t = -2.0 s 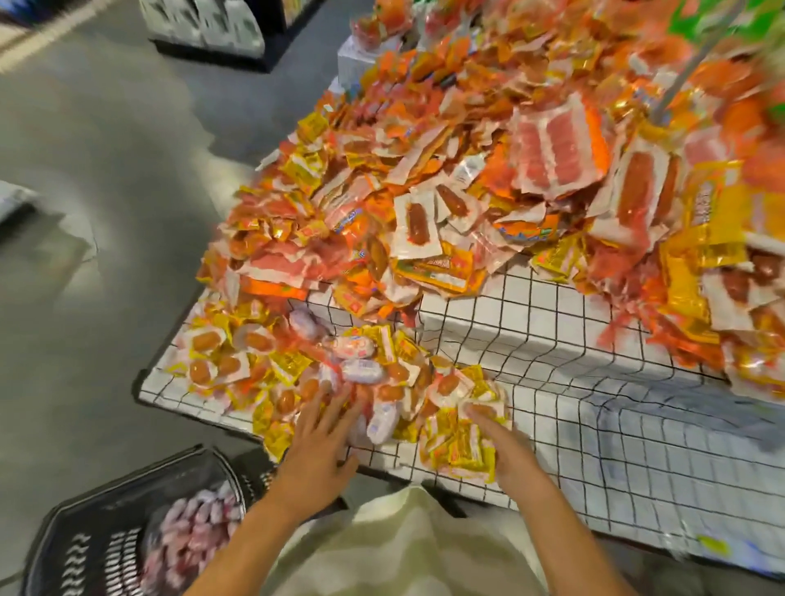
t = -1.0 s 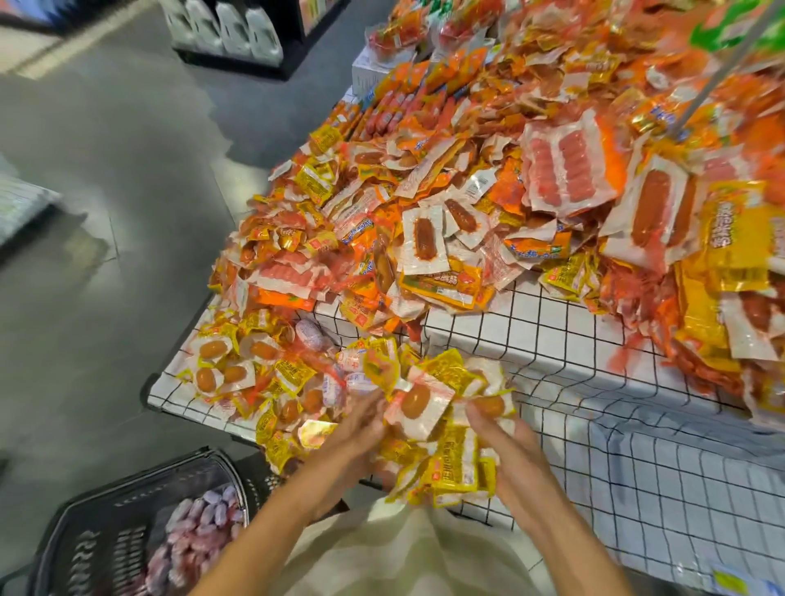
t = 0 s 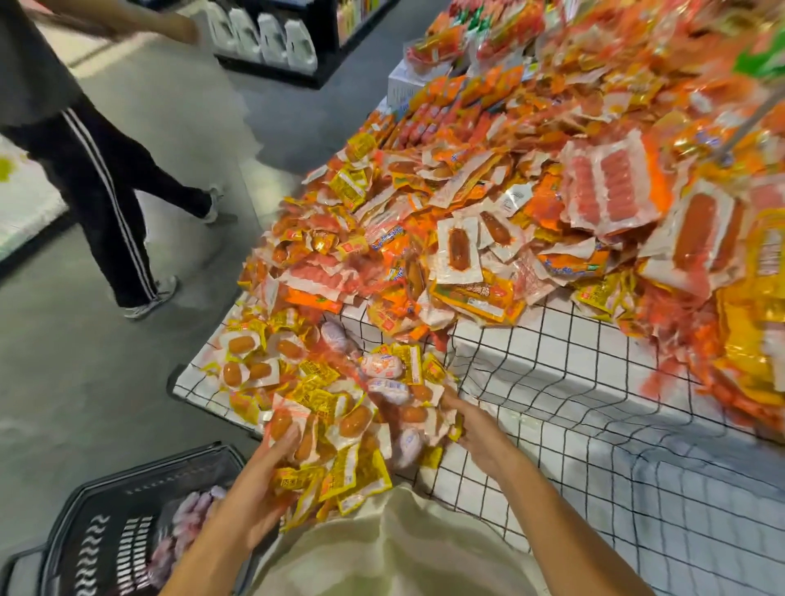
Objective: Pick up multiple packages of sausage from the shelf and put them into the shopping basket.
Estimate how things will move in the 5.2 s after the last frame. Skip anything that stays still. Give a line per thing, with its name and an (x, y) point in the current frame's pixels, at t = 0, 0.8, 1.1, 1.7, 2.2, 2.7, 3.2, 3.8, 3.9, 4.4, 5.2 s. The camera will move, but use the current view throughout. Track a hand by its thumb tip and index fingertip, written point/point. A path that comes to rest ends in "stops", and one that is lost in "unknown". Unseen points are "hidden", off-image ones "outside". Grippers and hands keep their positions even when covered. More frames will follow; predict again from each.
net bag of yellow sausage packets: (329, 449) (375, 419) (424, 419) (451, 439) (600, 511) (576, 577) outside outside outside outside outside
net bag of yellow sausage packets: (427, 403) (490, 425) (539, 458) (566, 470) (608, 491) (664, 578) outside outside outside outside outside
left hand: (300, 432)/(312, 413) (343, 403)/(350, 397) (383, 401)/(381, 393) (389, 419)/(383, 409) (470, 464)/(477, 486) (477, 503)/(475, 479) (495, 583)/(502, 547) outside outside outside outside
right hand: (438, 396)/(433, 397) (512, 403)/(493, 402) (578, 443)/(554, 439) (586, 482)/(574, 468) (636, 497)/(618, 479) outside/(685, 564) outside outside outside outside outside

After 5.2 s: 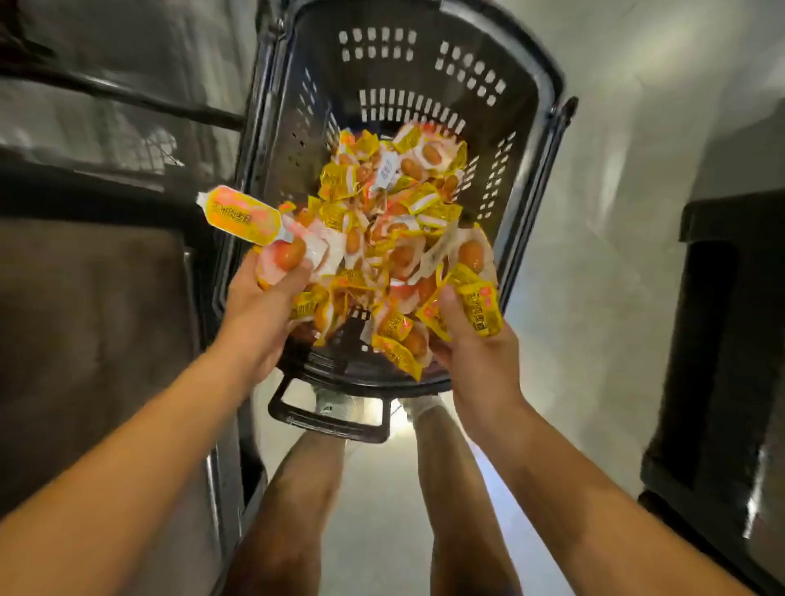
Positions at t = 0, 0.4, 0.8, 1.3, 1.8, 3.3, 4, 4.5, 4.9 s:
net bag of yellow sausage packets: (321, 270) (342, 133) (362, 147) (362, 126) (362, 126) hidden hidden hidden hidden
net bag of yellow sausage packets: (435, 301) (441, 151) (432, 166) (436, 161) (436, 161) hidden hidden hidden hidden
left hand: (310, 257)/(300, 230) (346, 148)/(334, 134) (355, 159)/(340, 155) (356, 183)/(337, 169) (349, 383)/(349, 279) unknown
right hand: (442, 284)/(440, 280) (441, 156)/(439, 156) (434, 175)/(442, 183) (416, 218)/(444, 200) (466, 365)/(474, 275) unknown

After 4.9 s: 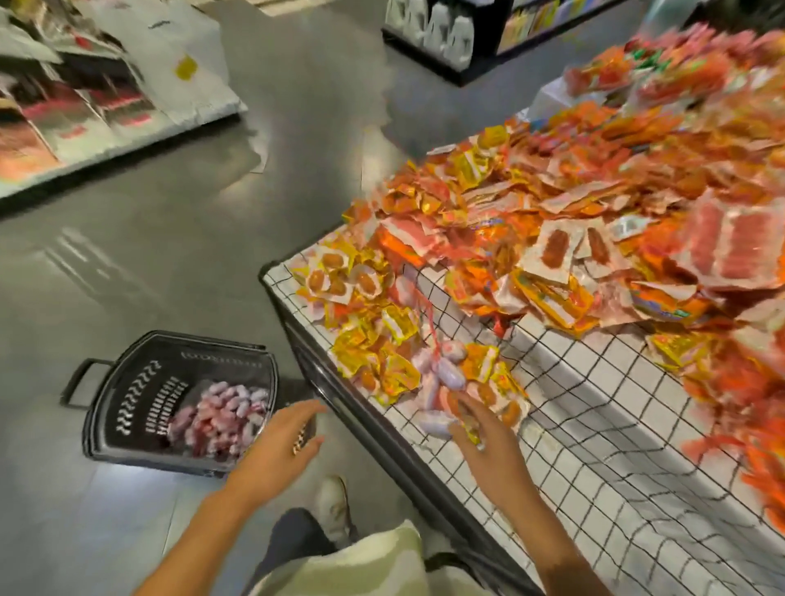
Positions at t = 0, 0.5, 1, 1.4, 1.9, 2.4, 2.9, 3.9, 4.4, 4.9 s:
net bag of yellow sausage packets: (378, 354) (378, 354) (378, 354) (381, 350) (380, 352) (400, 358) (381, 356) (393, 432) outside outside
net bag of yellow sausage packets: (491, 387) (491, 387) (491, 387) (486, 391) (486, 395) (510, 426) (553, 445) outside outside outside
left hand: (319, 440)/(322, 414) (313, 404)/(318, 379) (363, 374)/(367, 360) (357, 366)/(367, 356) (355, 348)/(348, 318) (417, 346)/(392, 337) (385, 353)/(378, 346) (379, 437)/(393, 415) outside outside
right hand: (451, 424)/(452, 396) (429, 351)/(438, 335) (477, 382)/(501, 363) (478, 377)/(523, 408) (473, 380)/(486, 384) (505, 417)/(528, 421) (558, 446)/(577, 441) outside outside outside

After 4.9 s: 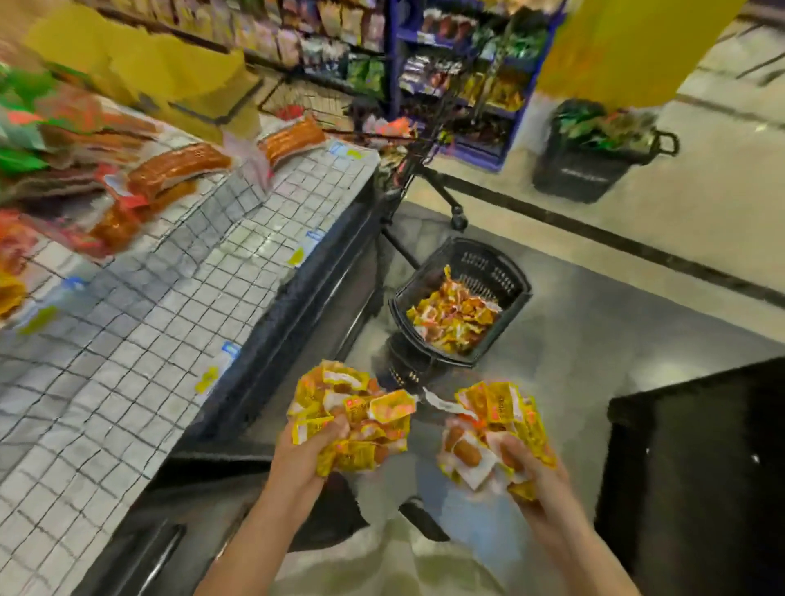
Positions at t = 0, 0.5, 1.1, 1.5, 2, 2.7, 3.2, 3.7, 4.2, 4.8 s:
net bag of yellow sausage packets: (350, 418) (386, 306) (425, 297) (430, 305) (425, 312) (434, 295) (434, 295) hidden hidden hidden
net bag of yellow sausage packets: (493, 440) (480, 358) (464, 323) (458, 322) (458, 329) (458, 313) (458, 313) hidden hidden hidden
left hand: (343, 427)/(338, 404) (383, 305)/(380, 300) (427, 298)/(424, 291) (431, 307)/(425, 302) (414, 318)/(410, 308) (418, 252)/(414, 235) (380, 282)/(363, 270) (306, 366)/(281, 341) (208, 593)/(177, 571) outside
right hand: (500, 448)/(497, 436) (484, 362)/(485, 363) (464, 325)/(470, 326) (457, 322)/(464, 325) (453, 339)/(460, 343) (472, 271)/(479, 263) (457, 280)/(454, 263) (373, 309)/(362, 289) (290, 469)/(277, 443) outside

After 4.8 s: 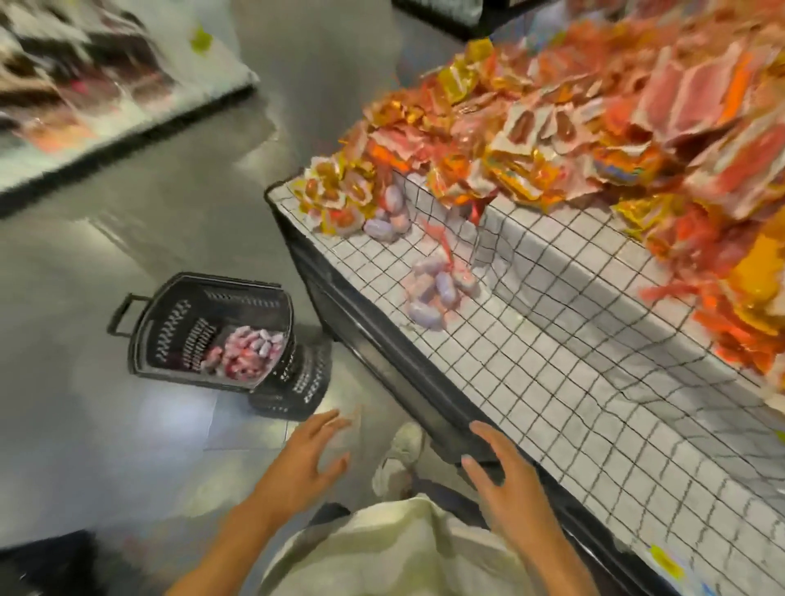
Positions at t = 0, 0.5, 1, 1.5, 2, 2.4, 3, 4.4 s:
net bag of yellow sausage packets: (334, 193) (334, 193) (334, 193) (342, 183) (354, 196) (377, 215) (414, 257) (396, 264)
net bag of yellow sausage packets: hidden hidden hidden (328, 160) (328, 160) (328, 160) (331, 184) (324, 198)
left hand: (348, 460)/(351, 424) (334, 322)/(332, 298) (319, 193)/(307, 158) (326, 164)/(329, 148) (326, 141)/(330, 135) (349, 163)/(356, 151) (339, 173)/(323, 172) (315, 196)/(319, 191)
right hand: (464, 459)/(469, 425) (409, 305)/(406, 283) (387, 247)/(388, 218) (356, 208)/(363, 182) (347, 184)/(374, 194) (394, 200)/(396, 206) (415, 224)/(429, 231) (391, 234)/(401, 245)

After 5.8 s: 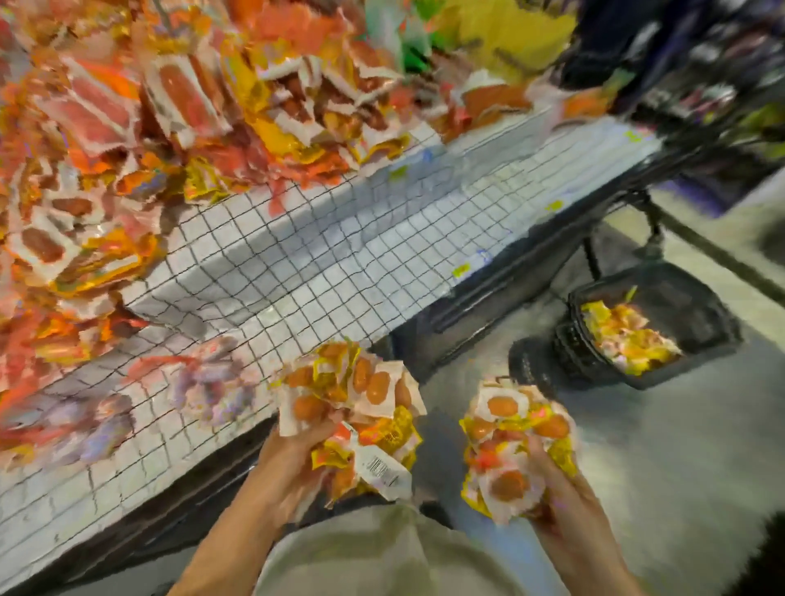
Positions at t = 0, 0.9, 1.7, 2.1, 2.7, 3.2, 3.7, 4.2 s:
net bag of yellow sausage packets: (515, 449) (709, 356) (730, 330) (676, 331) (657, 345) (660, 336) stops
net bag of yellow sausage packets: (353, 415) (603, 273) (652, 300) (630, 305) (632, 312) stops
left hand: (343, 422)/(345, 406) (602, 273)/(600, 268) (654, 301)/(649, 297) (636, 305)/(635, 298) (621, 318)/(624, 297) (618, 319)/(620, 308) (694, 268)/(697, 251) (637, 287)/(622, 267)
right hand: (530, 445)/(512, 431) (724, 362)/(710, 361) (736, 336)/(723, 339) (680, 330)/(678, 333) (652, 352)/(662, 360) (643, 351)/(644, 352) (749, 302)/(753, 297) (743, 318)/(734, 302)

